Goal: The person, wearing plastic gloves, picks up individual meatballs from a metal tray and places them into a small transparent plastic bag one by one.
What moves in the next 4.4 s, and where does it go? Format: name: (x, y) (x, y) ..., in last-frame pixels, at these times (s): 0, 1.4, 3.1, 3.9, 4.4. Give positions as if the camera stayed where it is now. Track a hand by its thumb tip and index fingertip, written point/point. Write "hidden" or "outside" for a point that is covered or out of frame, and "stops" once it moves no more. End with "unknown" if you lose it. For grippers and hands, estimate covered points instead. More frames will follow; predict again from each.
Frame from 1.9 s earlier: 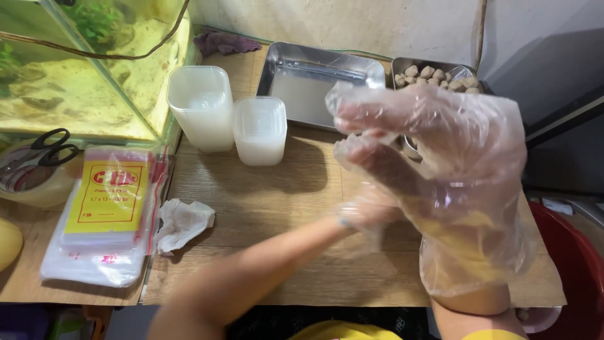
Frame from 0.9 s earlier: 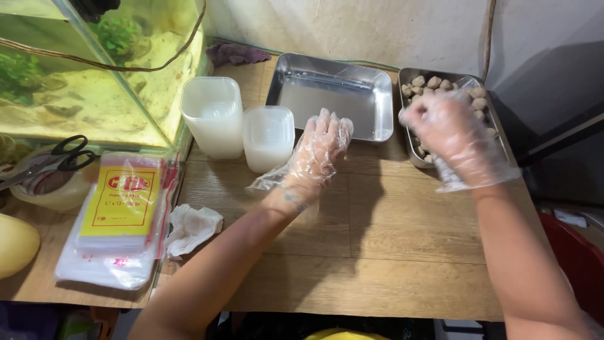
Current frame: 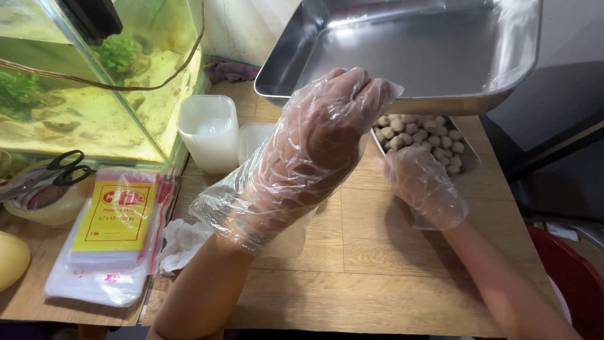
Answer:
empty steel tray: (401, 52) (392, 91) (450, 133) (462, 134) (462, 134)
steel tray of meatballs: (420, 137) hidden (347, 110) stops
left hand: (368, 86)/(384, 97) (354, 121)/(380, 118) (253, 120)/(260, 115) (220, 157)/(209, 105) (206, 152)/(215, 97)
right hand: (407, 163)/(391, 149) (464, 113)/(455, 106) (450, 106)/(447, 110) (334, 137)/(339, 128) (332, 138)/(342, 133)

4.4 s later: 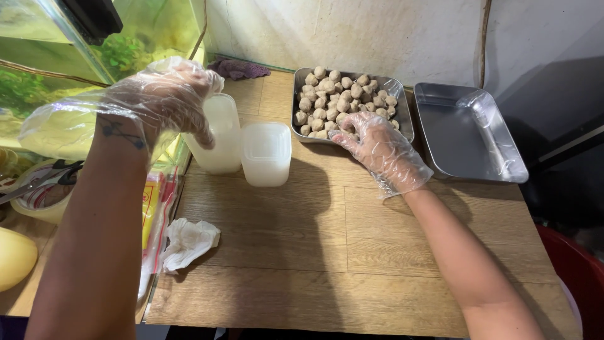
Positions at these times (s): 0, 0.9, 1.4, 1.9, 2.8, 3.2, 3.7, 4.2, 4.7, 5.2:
small clear plastic tub: (213, 116) (213, 106) (343, 199) (340, 193) (341, 191) (342, 192) (340, 189) (338, 187) stops
left hand: (207, 151)/(216, 95) (212, 142)/(220, 84) (339, 223)/(352, 169) (341, 216)/(345, 165) (344, 217)/(338, 182) (339, 210)/(341, 191) (337, 205)/(339, 186) (335, 204)/(342, 188) (337, 204)/(343, 189) (343, 204)/(340, 180)
right hand: (334, 136)/(345, 131) (350, 120)/(356, 117) (372, 104)/(370, 110) (341, 181)/(331, 178) (351, 92)/(358, 95) (335, 118)/(352, 110) (346, 127)/(357, 116) (341, 133)/(340, 132) (328, 169)/(340, 167) (313, 136)/(321, 133)

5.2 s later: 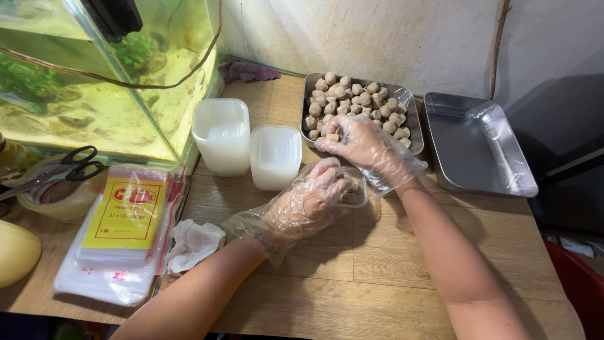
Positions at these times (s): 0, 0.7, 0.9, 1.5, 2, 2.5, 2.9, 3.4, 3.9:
clear plastic lid: hidden hidden hidden hidden hidden (278, 143) (279, 139) (352, 143) (345, 178)
meatball: (332, 139) (353, 183) stops
left hand: (351, 210)/(348, 186) (349, 207)/(345, 196) (355, 212)/(347, 188) (351, 207)/(349, 177) (353, 192)/(350, 159) (280, 180)/(300, 130) (283, 185)/(299, 117) (369, 177)/(355, 114) (330, 183)/(322, 164)
right hand: (323, 141)/(331, 138) (345, 156)/(352, 160) (366, 141)/(377, 144) (349, 165)/(352, 162) (352, 148)/(354, 155) (382, 125)/(386, 122) (393, 113)/(399, 106) (354, 185)/(334, 113) (358, 204)/(336, 156)

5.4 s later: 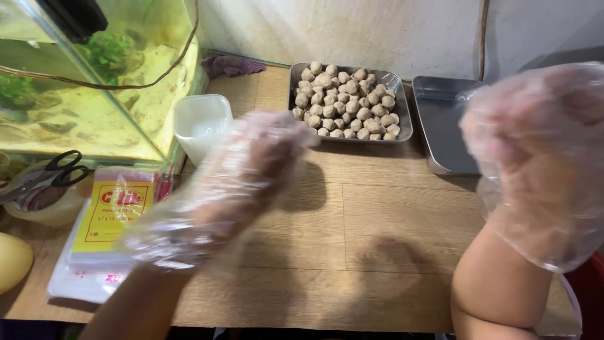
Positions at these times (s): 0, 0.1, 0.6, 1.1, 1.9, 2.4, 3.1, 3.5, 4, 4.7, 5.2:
small clear plastic tub: hidden hidden (201, 122) (268, 93) (339, 174) (337, 174) (337, 174) (337, 174) (339, 175) (344, 178) (344, 177)
meatball: hidden hidden hidden hidden hidden hidden (384, 118) (360, 153) (346, 183) stops
left hand: (301, 142)/(309, 147) (251, 146)/(253, 136) (215, 141)/(177, 166) (264, 143)/(284, 116) (343, 199)/(345, 194) (338, 193)/(337, 185) (333, 195)/(328, 182) (335, 194)/(330, 184) (336, 199)/(335, 173) (340, 197)/(353, 167) (332, 200)/(340, 185)

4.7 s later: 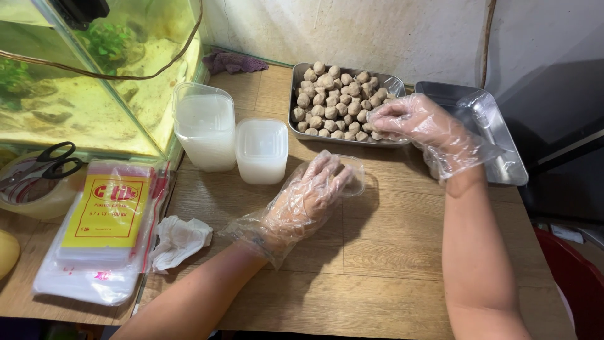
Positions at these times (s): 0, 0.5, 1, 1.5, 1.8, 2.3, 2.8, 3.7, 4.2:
clear plastic lid: hidden hidden hidden hidden hidden hidden (267, 138) (347, 135) (335, 172)
left hand: (339, 199)/(353, 169) (330, 201)/(339, 186) (337, 201)/(339, 177) (343, 202)/(340, 176) (336, 199)/(334, 177) (349, 192)/(347, 154) (273, 180)/(301, 109) (360, 165)/(342, 100) (331, 173)/(327, 162)
right hand: (370, 127)/(368, 125) (342, 170)/(344, 165) (370, 131)/(370, 133) (368, 133)/(374, 130) (354, 168)/(358, 160) (364, 129)/(366, 133) (403, 104)/(401, 101) (344, 177)/(334, 105) (338, 202)/(348, 178)

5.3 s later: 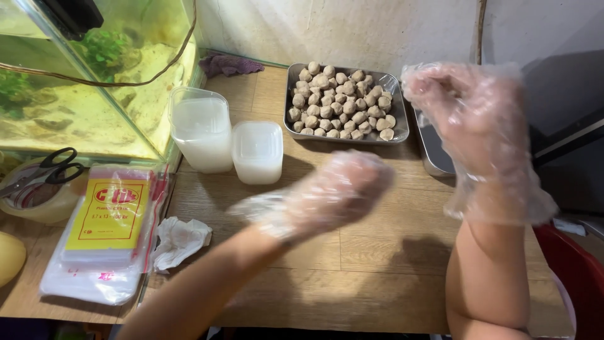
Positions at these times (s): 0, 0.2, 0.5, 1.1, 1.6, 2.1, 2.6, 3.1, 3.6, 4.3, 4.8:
small clear plastic tub: (199, 111) (199, 111) (197, 107) (224, 83) (334, 185) (335, 175) (335, 175) (333, 173) (333, 173) (336, 176) (336, 177)
left hand: (374, 162)/(360, 159) (269, 134)/(268, 160) (211, 134)/(212, 132) (255, 127)/(266, 121) (336, 198)/(340, 197) (324, 191)/(325, 188) (327, 190)/(326, 187) (327, 192)/(321, 184) (327, 196)/(322, 186) (326, 193)/(335, 172) (324, 189)/(335, 180)
right hand: (420, 80)/(416, 83) (379, 97)/(379, 110) (336, 119)/(349, 135) (332, 122)/(349, 139) (367, 102)/(371, 98) (343, 149)/(350, 135) (332, 140)/(332, 144) (365, 129)/(371, 129) (340, 167)/(340, 159) (378, 135)/(385, 127) (363, 134)/(366, 135)

